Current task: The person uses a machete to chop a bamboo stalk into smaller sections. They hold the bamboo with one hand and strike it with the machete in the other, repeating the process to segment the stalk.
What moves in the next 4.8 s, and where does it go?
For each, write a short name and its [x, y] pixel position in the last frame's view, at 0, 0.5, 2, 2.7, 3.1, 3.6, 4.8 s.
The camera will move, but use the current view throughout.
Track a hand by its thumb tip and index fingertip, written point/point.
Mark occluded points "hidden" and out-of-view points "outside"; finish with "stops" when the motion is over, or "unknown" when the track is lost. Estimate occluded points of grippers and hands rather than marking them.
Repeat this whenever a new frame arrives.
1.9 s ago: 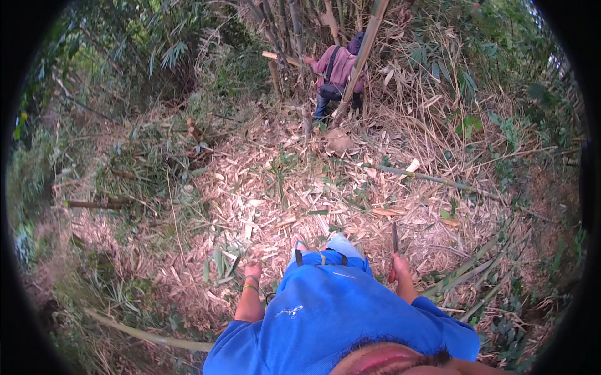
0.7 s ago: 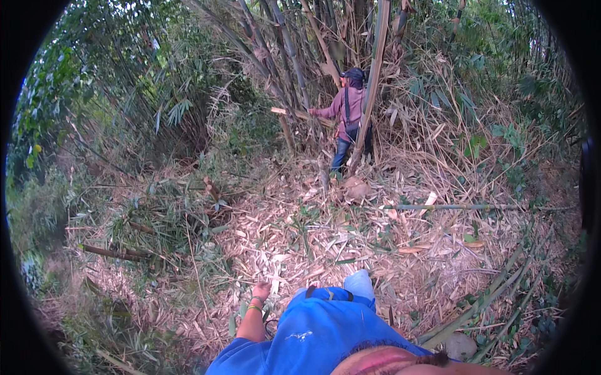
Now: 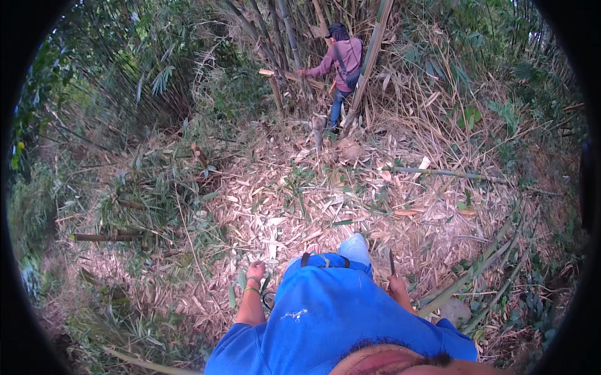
machete with a reddish handle: [393, 269] [391, 273] [385, 273] [395, 309] [413, 313] [408, 332] [410, 332]
left hand: [264, 262]/[263, 262] [263, 274]/[262, 276] [260, 269]/[259, 270] [275, 225]/[273, 227] [339, 218]/[337, 216] [363, 218]/[359, 216] [396, 214]/[392, 213]
right hand: [389, 277]/[389, 284] [388, 280]/[386, 288] [381, 281]/[381, 288] [385, 314]/[379, 318] [405, 317]/[395, 323] [407, 332]/[395, 337] [410, 337]/[394, 340]

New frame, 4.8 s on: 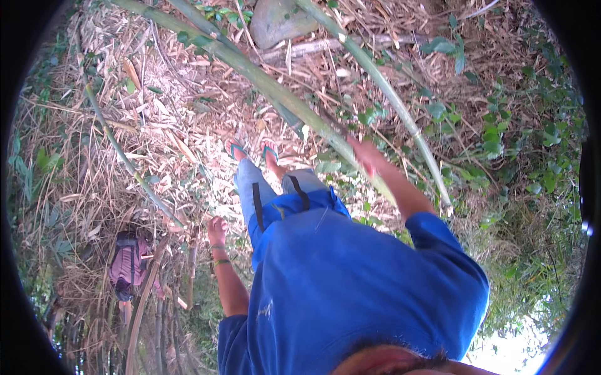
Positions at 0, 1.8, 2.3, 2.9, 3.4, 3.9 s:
machete with a reddish handle: [340, 130] [323, 57] [323, 48] [321, 16] [336, 119] [342, 138]
right hand: [350, 137]/[356, 151] [335, 73]/[343, 97] [336, 80]/[344, 103] [339, 59]/[339, 85] [342, 116]/[352, 131] [350, 136]/[361, 146]

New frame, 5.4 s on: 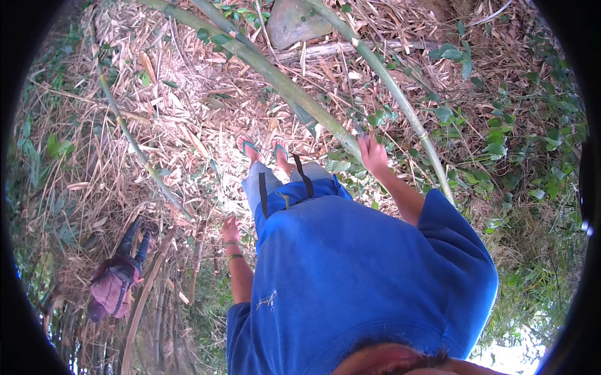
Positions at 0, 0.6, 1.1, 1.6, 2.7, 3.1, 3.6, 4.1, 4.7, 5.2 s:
machete with a reddish handle: [357, 122] [359, 136] [356, 132] [350, 129] [340, 60] [344, 84] [388, 117] [356, 142] [384, 196] [352, 125]
left hand: [233, 216]/[233, 215] [228, 207]/[228, 205] [230, 215]/[229, 212] [231, 216]/[231, 214] [233, 216]/[232, 214] [230, 215]/[230, 212] [232, 221]/[233, 218] [206, 193]/[205, 189] [233, 144]/[233, 141] [216, 180]/[213, 177]
right hand: [361, 137]/[367, 137] [367, 137]/[373, 146] [362, 130]/[372, 150] [359, 127]/[368, 145] [355, 89]/[356, 108] [357, 102]/[361, 123] [394, 133]/[392, 147] [360, 162]/[359, 167] [373, 209]/[371, 214] [355, 154]/[357, 162]

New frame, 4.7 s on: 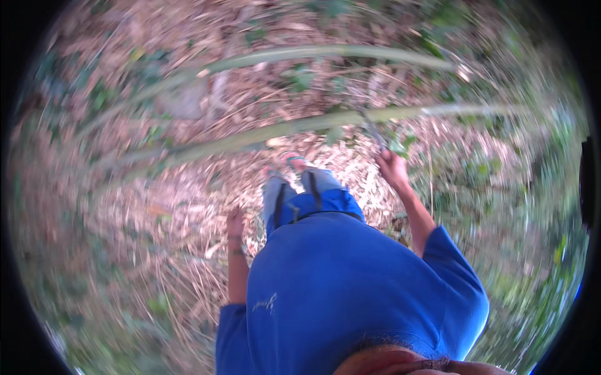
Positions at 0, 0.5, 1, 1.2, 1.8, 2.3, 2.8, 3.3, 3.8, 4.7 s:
machete with a reddish handle: [375, 134] [273, 126] [210, 169] [180, 175] [167, 189] [179, 188] [146, 200] [162, 189] [163, 199] [149, 201]
left hand: [239, 212]/[238, 209] [255, 242]/[253, 240] [321, 241]/[322, 239] [324, 235]/[326, 232] [314, 242]/[317, 239] [301, 245]/[303, 241] [301, 242]/[304, 239] [306, 239]/[308, 236] [297, 238]/[299, 234] [295, 233]/[297, 229]
right hand: [375, 156]/[380, 160] [299, 143]/[312, 143] [221, 168]/[238, 159] [185, 174]/[198, 163] [176, 190]/[187, 177] [185, 188]/[192, 173] [155, 198]/[165, 184] [171, 190]/[177, 176] [174, 197]/[178, 184] [159, 196]/[164, 181]

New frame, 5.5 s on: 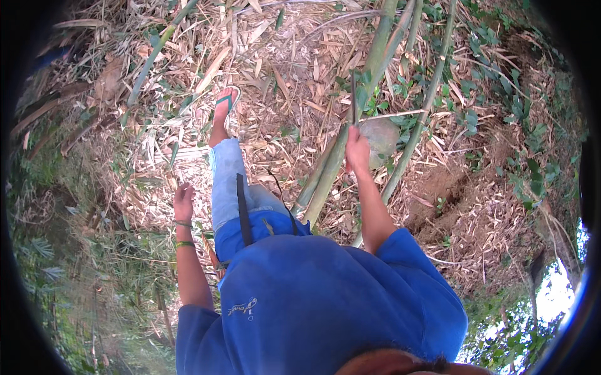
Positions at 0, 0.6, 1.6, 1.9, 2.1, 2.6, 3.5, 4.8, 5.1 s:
machete with a reddish handle: [354, 109] [343, 122] [332, 167] [331, 164] [330, 201] [302, 261] [246, 283] [248, 307] [222, 309]
thick green bamboo pole: [331, 172] [331, 172] [331, 172] [331, 172] [331, 172] [331, 172] [331, 172] [331, 172] [273, 236]
left hand: [190, 187]/[189, 183] [192, 183]/[191, 180] [183, 138]/[181, 135] [164, 131]/[168, 129] [191, 95]/[192, 98] [319, 128]/[322, 120] [280, 183]/[281, 176] [277, 261]/[292, 259] [272, 262]/[289, 268]
right hand: [351, 130]/[348, 143] [343, 130]/[343, 140] [321, 182]/[314, 191] [318, 182]/[306, 189] [315, 215]/[304, 219] [284, 265]/[278, 266] [239, 287]/[232, 286] [239, 308]/[232, 307] [217, 310]/[210, 307]

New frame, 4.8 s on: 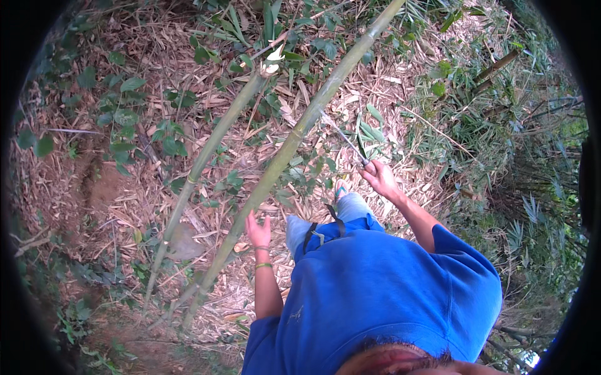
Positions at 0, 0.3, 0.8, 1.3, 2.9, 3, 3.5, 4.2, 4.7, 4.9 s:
machete with a reddish handle: [352, 146] [391, 172] [397, 201] [395, 136] [357, 169] [302, 170] [283, 149] [276, 182] [289, 201] [282, 195]
thick green bamboo pole: [276, 167] [284, 154] [284, 150] [264, 195] [203, 281] [205, 283] [236, 238] [240, 246] [248, 254] [247, 253]
left hand: [269, 217]/[251, 209] [280, 187]/[260, 172] [271, 191]/[266, 177] [247, 240]/[258, 226] [187, 296]/[189, 290] [192, 292]/[193, 286] [217, 249]/[225, 243] [220, 268]/[233, 266] [235, 290]/[235, 276] [233, 288]/[231, 275]
right hand: [362, 173]/[372, 172] [391, 195]/[398, 198] [388, 230]/[393, 238] [363, 177]/[362, 166] [270, 175]/[293, 148] [254, 187]/[275, 166] [292, 196]/[301, 190] [261, 212]/[269, 204] [269, 232]/[279, 223] [271, 233]/[281, 220]

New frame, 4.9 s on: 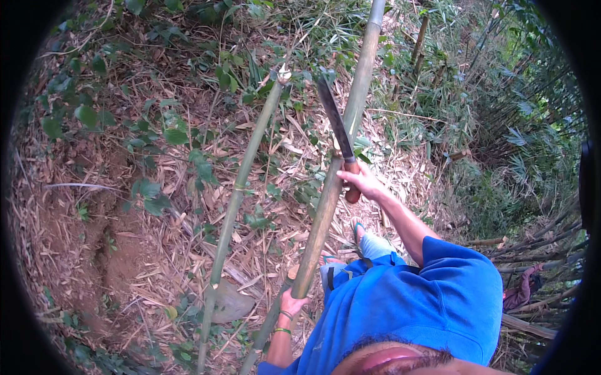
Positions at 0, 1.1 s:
machete with a reddish handle: [339, 134] [359, 128]
thick green bamboo pole: [319, 231] [312, 215]
left hand: [310, 298]/[301, 288] [306, 277]/[291, 268]
right hand: [342, 171]/[344, 164] [386, 147]/[388, 151]

